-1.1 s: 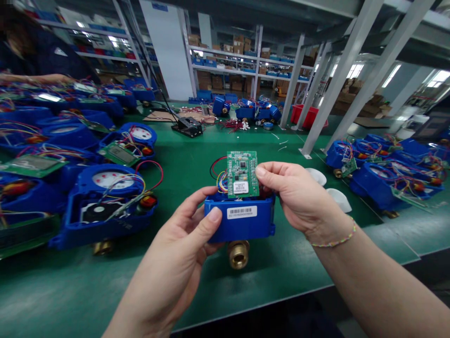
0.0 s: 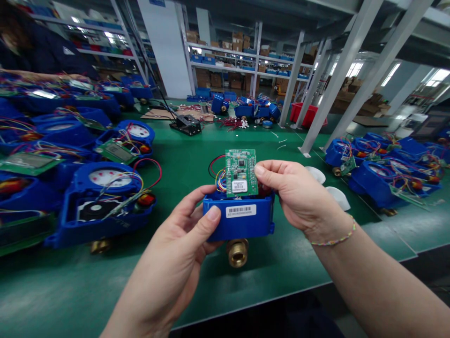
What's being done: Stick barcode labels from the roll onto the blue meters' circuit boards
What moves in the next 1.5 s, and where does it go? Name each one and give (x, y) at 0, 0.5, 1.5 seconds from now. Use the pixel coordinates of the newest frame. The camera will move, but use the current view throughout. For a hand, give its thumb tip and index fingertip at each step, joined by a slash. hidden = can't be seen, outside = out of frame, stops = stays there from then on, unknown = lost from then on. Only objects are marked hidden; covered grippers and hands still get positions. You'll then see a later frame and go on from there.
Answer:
blue water meter with circuit board: (238, 209) (239, 210) (249, 228)
left hand: (223, 204)/(217, 189) (224, 205)/(217, 189) (234, 243)/(220, 223)
right hand: (242, 169)/(256, 178) (242, 170)/(256, 178) (248, 186)/(260, 197)

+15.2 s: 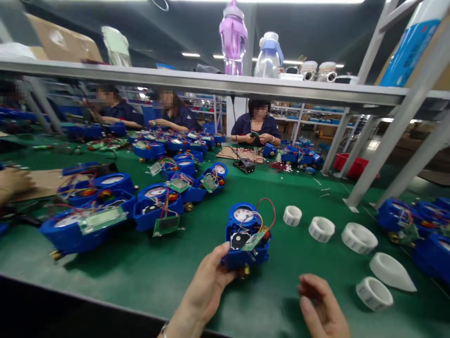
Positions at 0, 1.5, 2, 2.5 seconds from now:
blue water meter with circuit board: (246, 237) (339, 233) (344, 233) (337, 232)
right hand: (303, 296)/(303, 279) (326, 278)/(382, 258) (323, 265)/(387, 259) (366, 257)/(388, 233)

